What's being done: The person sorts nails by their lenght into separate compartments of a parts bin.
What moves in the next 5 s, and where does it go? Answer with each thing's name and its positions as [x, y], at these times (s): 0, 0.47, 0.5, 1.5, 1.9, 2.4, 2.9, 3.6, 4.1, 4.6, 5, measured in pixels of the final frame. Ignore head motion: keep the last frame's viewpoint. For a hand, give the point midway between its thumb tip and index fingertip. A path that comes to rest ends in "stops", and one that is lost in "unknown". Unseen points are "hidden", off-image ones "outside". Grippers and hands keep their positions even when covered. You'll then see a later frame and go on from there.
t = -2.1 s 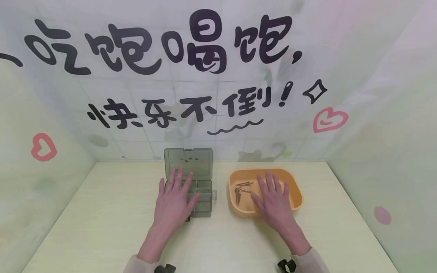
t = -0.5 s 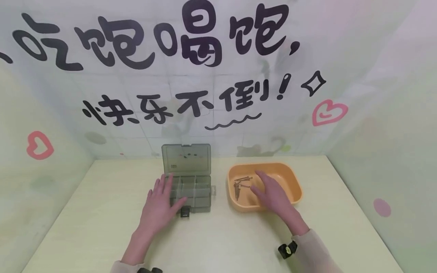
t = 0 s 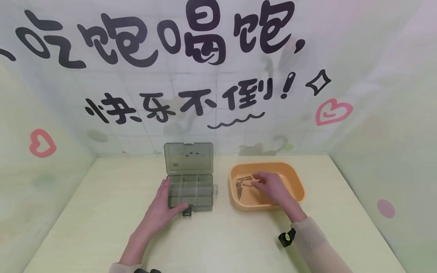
dark metal nail: hidden hidden hidden hidden hidden hidden hidden [245, 176] [231, 174] [221, 179] [212, 183]
right hand: [246, 179] [242, 183] [242, 183] [241, 187] [242, 187] [243, 187] [241, 185] [242, 177] [226, 177] [215, 181] [206, 184]

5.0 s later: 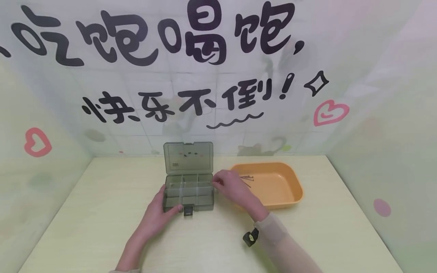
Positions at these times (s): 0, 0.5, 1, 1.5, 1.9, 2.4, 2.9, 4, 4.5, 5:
dark metal nail: [211, 183] [202, 187] [191, 193] [189, 195] stops
right hand: [205, 184] [195, 188] [185, 194] [183, 195] [188, 194] [199, 191] [219, 181] [241, 176] stops

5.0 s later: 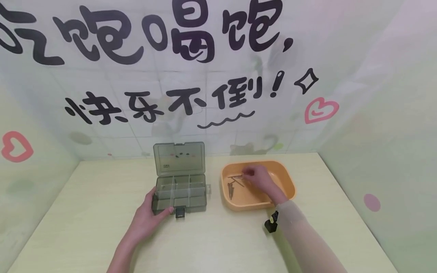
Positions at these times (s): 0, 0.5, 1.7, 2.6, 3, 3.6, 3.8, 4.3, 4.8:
dark metal nail: [236, 176] [236, 176] [236, 176] [236, 177] [231, 174] [209, 179] [203, 182] [182, 191] [179, 191]
right hand: [236, 175] [237, 177] [236, 179] [234, 177] [227, 175] [205, 181] [199, 184] [179, 192] [176, 193]

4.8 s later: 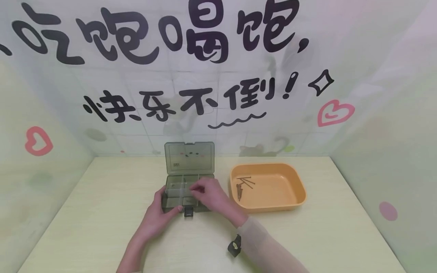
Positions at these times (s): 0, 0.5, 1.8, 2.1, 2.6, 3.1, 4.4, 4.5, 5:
dark metal nail: [188, 190] [192, 200] stops
dark metal nail: hidden hidden hidden hidden hidden [240, 182] [240, 178] [239, 176] [227, 173]
right hand: [185, 192] [192, 187] [234, 175] [237, 180] [235, 183] [235, 183] [235, 177] [234, 176] [222, 174]

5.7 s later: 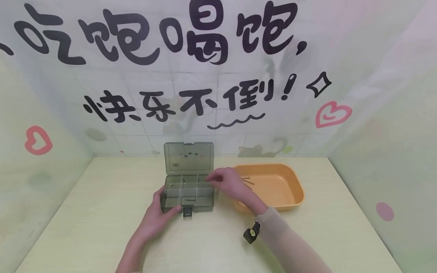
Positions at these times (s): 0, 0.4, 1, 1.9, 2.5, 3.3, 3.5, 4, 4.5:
dark metal nail: [206, 180] [193, 190] [186, 194] [189, 203] stops
right hand: [202, 183] [189, 191] [181, 195] [202, 187] [227, 182] [237, 185] [237, 187] [235, 189] [234, 192]

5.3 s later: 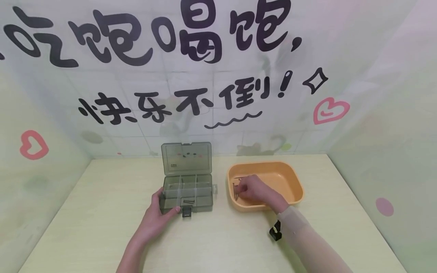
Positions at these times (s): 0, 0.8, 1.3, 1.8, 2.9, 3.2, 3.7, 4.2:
dark metal nail: hidden [238, 194] [239, 190] [241, 186] [214, 181] [208, 182] [193, 188] [187, 191]
right hand: [233, 195] [234, 197] [235, 191] [235, 187] [209, 181] [202, 183] [187, 189] [183, 190]

